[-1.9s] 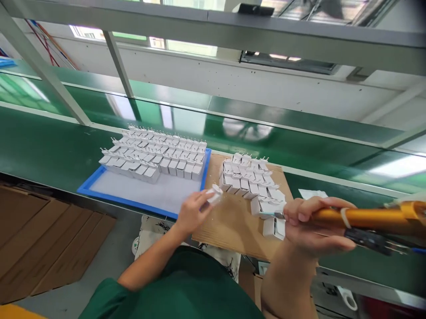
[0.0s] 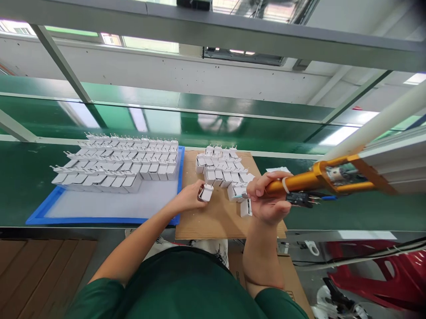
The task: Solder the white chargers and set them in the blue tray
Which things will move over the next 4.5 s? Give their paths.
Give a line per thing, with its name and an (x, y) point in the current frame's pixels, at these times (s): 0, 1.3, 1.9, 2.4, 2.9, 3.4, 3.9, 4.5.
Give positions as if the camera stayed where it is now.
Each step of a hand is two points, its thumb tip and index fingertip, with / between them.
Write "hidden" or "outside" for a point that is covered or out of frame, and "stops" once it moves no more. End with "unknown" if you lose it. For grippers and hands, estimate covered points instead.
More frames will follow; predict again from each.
white charger: (206, 192) (222, 202) (224, 200) (223, 200) (223, 199) (221, 198) (222, 202) (225, 201)
orange soldering tool: (306, 182) (310, 188) (312, 191) (312, 191) (312, 190) (312, 191) (307, 188) (307, 187)
left hand: (206, 203)/(208, 189) (222, 210)/(220, 194) (220, 209)/(223, 190) (220, 208)/(222, 190) (220, 208)/(221, 189) (219, 208)/(219, 190) (228, 211)/(223, 193) (234, 210)/(227, 193)
right hand: (286, 206)/(271, 179) (287, 216)/(272, 183) (285, 214)/(274, 183) (284, 214)/(273, 183) (284, 215)/(273, 184) (286, 221)/(272, 184) (276, 222)/(262, 183) (274, 216)/(261, 184)

